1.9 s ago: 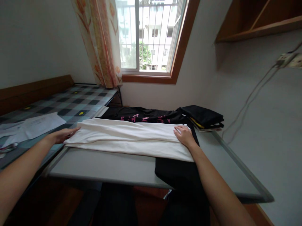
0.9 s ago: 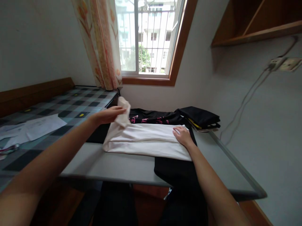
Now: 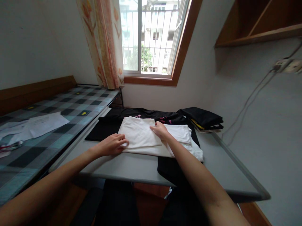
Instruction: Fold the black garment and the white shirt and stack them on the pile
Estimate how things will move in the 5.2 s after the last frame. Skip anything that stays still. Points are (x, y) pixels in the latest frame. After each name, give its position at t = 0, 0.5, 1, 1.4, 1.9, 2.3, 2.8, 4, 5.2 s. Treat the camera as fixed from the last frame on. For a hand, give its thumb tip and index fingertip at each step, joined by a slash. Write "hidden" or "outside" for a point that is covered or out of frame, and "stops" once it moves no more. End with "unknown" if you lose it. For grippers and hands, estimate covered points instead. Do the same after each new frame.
left hand: (121, 147)/(127, 145) (122, 131)/(122, 129) (131, 116)/(126, 120) (133, 121)/(133, 119) (140, 134)/(141, 128) (137, 131)/(138, 127) stops
right hand: (149, 126)/(152, 125) (151, 130)/(152, 127) (152, 129)/(152, 126) (152, 130)/(153, 123) (150, 129)/(149, 125) (143, 136)/(145, 129) (144, 137)/(145, 130) stops

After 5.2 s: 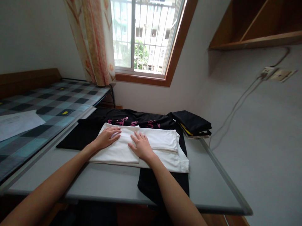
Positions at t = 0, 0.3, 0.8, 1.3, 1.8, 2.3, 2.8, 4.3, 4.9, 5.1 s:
left hand: (120, 135)/(122, 133) (120, 136)/(122, 133) (120, 136)/(122, 133) (119, 137)/(121, 135) (119, 137)/(121, 135) (119, 137)/(121, 136) (119, 137)/(121, 135) (131, 147)/(135, 140) (139, 151)/(141, 145) (143, 144)/(139, 144)

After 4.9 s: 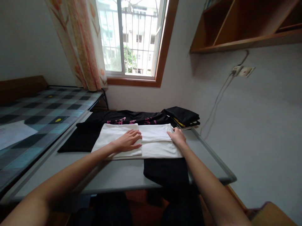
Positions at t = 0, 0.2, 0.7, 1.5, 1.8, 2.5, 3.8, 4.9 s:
left hand: (141, 145)/(142, 140) (144, 139)/(139, 140) (143, 131)/(138, 133) (140, 131)/(139, 132) (124, 134)/(123, 133) (95, 156)/(100, 156) (112, 125)/(108, 127) (109, 124)/(107, 126)
right hand: (168, 132)/(173, 130) (170, 131)/(173, 130) (142, 144)/(146, 149) (134, 146)/(136, 150) (138, 142)/(139, 143) (136, 131)/(137, 133) (134, 134)/(134, 132) (109, 157)/(111, 150)

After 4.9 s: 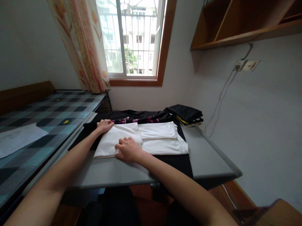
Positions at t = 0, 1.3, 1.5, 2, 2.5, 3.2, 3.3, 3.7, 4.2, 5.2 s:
white shirt: (140, 139) (140, 140) (140, 140) (140, 139) (140, 139) (130, 138) stops
left hand: (114, 123)/(112, 126) (144, 140)/(143, 140) (145, 143)/(142, 144) (145, 140)/(143, 142) (144, 140)/(143, 142) (140, 135)/(140, 138) (140, 137)/(141, 140) (141, 141)/(142, 139) (105, 156)/(112, 150) (106, 151)/(105, 153)
right hand: (115, 154)/(117, 148) (168, 128)/(170, 128) (171, 131)/(176, 131) (172, 131)/(173, 130) (172, 131)/(175, 134) (148, 127)/(146, 123) (145, 129)/(143, 125) (144, 134)/(144, 128) (136, 130)/(134, 129) (127, 125)/(130, 126)

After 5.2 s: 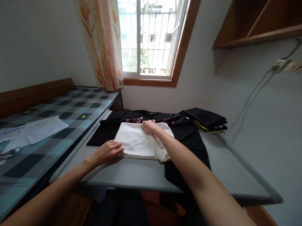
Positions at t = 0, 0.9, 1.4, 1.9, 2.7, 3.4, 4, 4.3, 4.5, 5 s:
left hand: (121, 150)/(120, 153) (114, 150)/(115, 151) (116, 151)/(117, 151) (108, 150)/(115, 151) (131, 156)/(133, 148) (142, 141)/(143, 140) (147, 143)/(148, 139) (146, 142)/(146, 139) (143, 142)/(142, 139) (114, 142)/(113, 141)
right hand: (141, 126)/(143, 127) (132, 132)/(135, 128) (132, 126)/(137, 127) (123, 120)/(125, 123) (139, 126)/(138, 125) (138, 118)/(139, 119) (142, 126)/(141, 123) (144, 127)/(141, 124) (142, 128)/(140, 124) (140, 129)/(140, 127)

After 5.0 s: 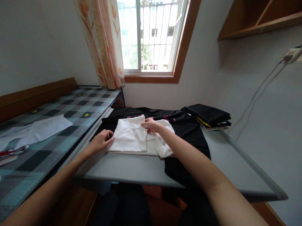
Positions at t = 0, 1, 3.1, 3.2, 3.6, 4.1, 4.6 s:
left hand: (115, 139)/(114, 138) (120, 125)/(115, 126) (144, 141)/(146, 136) (148, 152)/(150, 142) (150, 155)/(151, 149) (146, 153)/(148, 154) (147, 149)/(149, 149)
right hand: (141, 126)/(141, 125) (138, 133)/(141, 119) (146, 129)/(149, 126) unknown

